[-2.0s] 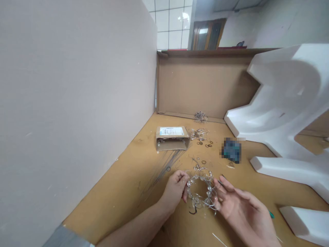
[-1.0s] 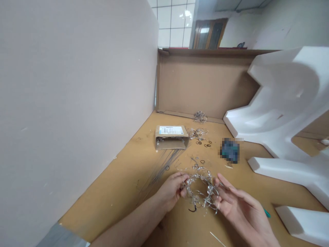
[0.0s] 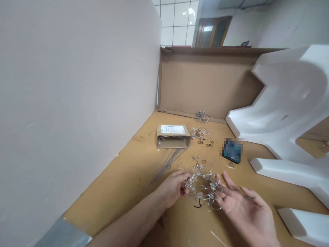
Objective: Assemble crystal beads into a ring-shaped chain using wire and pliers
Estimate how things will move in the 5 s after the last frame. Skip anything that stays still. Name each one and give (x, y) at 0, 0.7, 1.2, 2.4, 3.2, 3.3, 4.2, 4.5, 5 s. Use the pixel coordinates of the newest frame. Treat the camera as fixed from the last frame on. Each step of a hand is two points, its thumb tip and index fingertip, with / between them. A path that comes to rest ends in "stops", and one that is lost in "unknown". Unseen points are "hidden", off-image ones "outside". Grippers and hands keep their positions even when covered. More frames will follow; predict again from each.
left hand: (192, 175)/(190, 177) (194, 176)/(191, 180) (193, 175)/(191, 180) (195, 187)/(191, 189) (193, 179)/(191, 182) (193, 178)/(190, 182) (190, 171)/(187, 179) (190, 172)/(188, 180) (190, 174)/(188, 179)
right hand: (241, 186)/(225, 173) (227, 185)/(225, 175) (228, 187)/(226, 176) (243, 198)/(234, 187) (237, 187)/(228, 179) (236, 187)/(227, 178) (245, 189)/(229, 175) (243, 187)/(230, 174) (237, 185)/(226, 175)

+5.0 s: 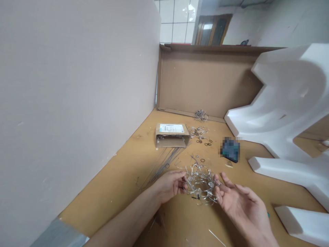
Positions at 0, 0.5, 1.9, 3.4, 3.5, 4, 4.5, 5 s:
crystal bead and wire ring: (201, 186) (201, 184) (193, 203) (192, 196) (192, 198) (191, 202) (189, 202) (189, 205)
left hand: (189, 174)/(187, 178) (186, 173)/(186, 177) (191, 177)/(186, 181) (186, 180)/(184, 179) (188, 184)/(184, 182) (183, 179)/(181, 179) (188, 175)/(191, 167) (187, 181)/(185, 180)
right hand: (236, 184)/(225, 175) (236, 185)/(225, 175) (214, 168)/(212, 169) (199, 175)/(199, 174) (198, 178)/(197, 177) (198, 184)/(199, 185) (188, 177)/(190, 179) (191, 180)/(188, 182)

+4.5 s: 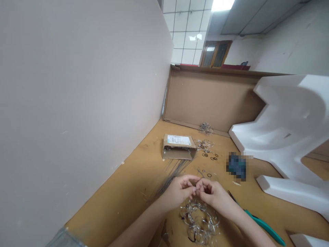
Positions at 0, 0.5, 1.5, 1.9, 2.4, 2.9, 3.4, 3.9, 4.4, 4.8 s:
green-handled needle-nose pliers: (246, 213) (246, 213) (253, 207) (225, 208) (221, 205) (212, 200) (214, 199) (224, 172) (208, 168) (207, 168)
left hand: (198, 189)/(200, 181) (196, 196)/(194, 195) (193, 182)/(196, 175) (198, 190)/(200, 177) (198, 189)/(201, 176) (203, 202)/(209, 188) (202, 201)/(207, 185) (185, 179)/(188, 177) (183, 181)/(188, 177) (192, 182)/(193, 180)
right hand: (197, 192)/(199, 194) (200, 195)/(197, 196) (258, 221)/(252, 210) (240, 234)/(221, 221) (235, 229)/(218, 216) (229, 223)/(214, 214) (225, 219)/(214, 215) (223, 181)/(221, 178) (208, 172)/(209, 168) (205, 174)/(203, 172)

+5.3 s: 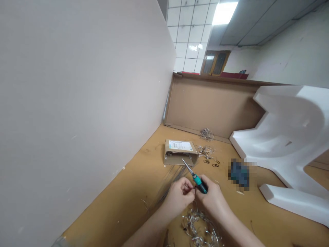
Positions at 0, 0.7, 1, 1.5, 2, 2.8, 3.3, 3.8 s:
green-handled needle-nose pliers: (197, 180) (198, 181) (203, 178) (221, 206) (214, 204) (231, 184) (237, 201) (241, 203)
left hand: (195, 192)/(191, 189) (196, 190)/(192, 191) (198, 190)/(201, 186) (197, 192)/(199, 177) (205, 206)/(208, 188) (188, 187)/(190, 180) (189, 190)/(192, 190) (200, 192)/(198, 194)
right hand: (198, 189)/(195, 186) (197, 190)/(195, 186) (199, 187)/(199, 185) (229, 226)/(216, 218) (224, 225)/(206, 215) (231, 193)/(227, 188) (235, 204)/(239, 203) (210, 189)/(205, 188)

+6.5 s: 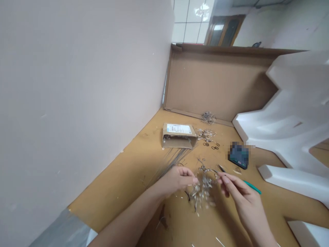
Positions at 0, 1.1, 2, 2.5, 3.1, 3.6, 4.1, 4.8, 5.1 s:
crystal bead and wire ring: (202, 191) (203, 189) (202, 193) (200, 193) (200, 196) (205, 198) (206, 194) (204, 194) (201, 194)
left hand: (199, 181)/(195, 184) (200, 187)/(204, 191) (201, 188)/(202, 191) (198, 186)/(200, 187) (200, 182)/(199, 185) (207, 191)/(206, 196) (205, 191)/(206, 192) (204, 196)/(205, 198) (204, 200)/(211, 192)
right hand: (224, 178)/(218, 176) (204, 183)/(203, 190) (213, 194)/(205, 192) (202, 193)/(201, 192) (208, 186)/(206, 190) (207, 196)/(201, 196) (209, 189)/(207, 195) (212, 188)/(213, 192) (209, 196)/(214, 200)

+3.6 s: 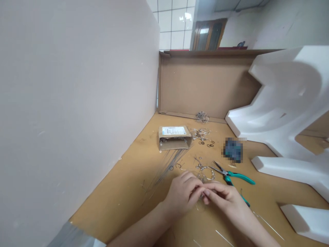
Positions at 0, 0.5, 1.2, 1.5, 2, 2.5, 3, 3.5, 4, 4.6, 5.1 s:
crystal bead and wire ring: (202, 194) (203, 190) (202, 190) (199, 191) (201, 202) (198, 203) (200, 194) (189, 178) (198, 199) stops
left hand: (202, 187)/(203, 191) (202, 187)/(203, 188) (201, 192)/(202, 194) (202, 196)/(207, 187) (202, 188)/(206, 179) (201, 185)/(206, 188) (197, 178)/(197, 182) (180, 159)/(178, 166) (204, 189)/(199, 191) (204, 183)/(200, 187) (199, 176)/(197, 180)
right hand: (203, 191)/(198, 193) (205, 184)/(204, 191) (207, 183)/(209, 188) (205, 192)/(211, 195) (211, 188)/(212, 194) (208, 189)/(205, 190) (209, 185)/(210, 189) (224, 175)/(225, 179) (203, 184)/(205, 188) (201, 188)/(201, 191) (205, 186)/(205, 189)

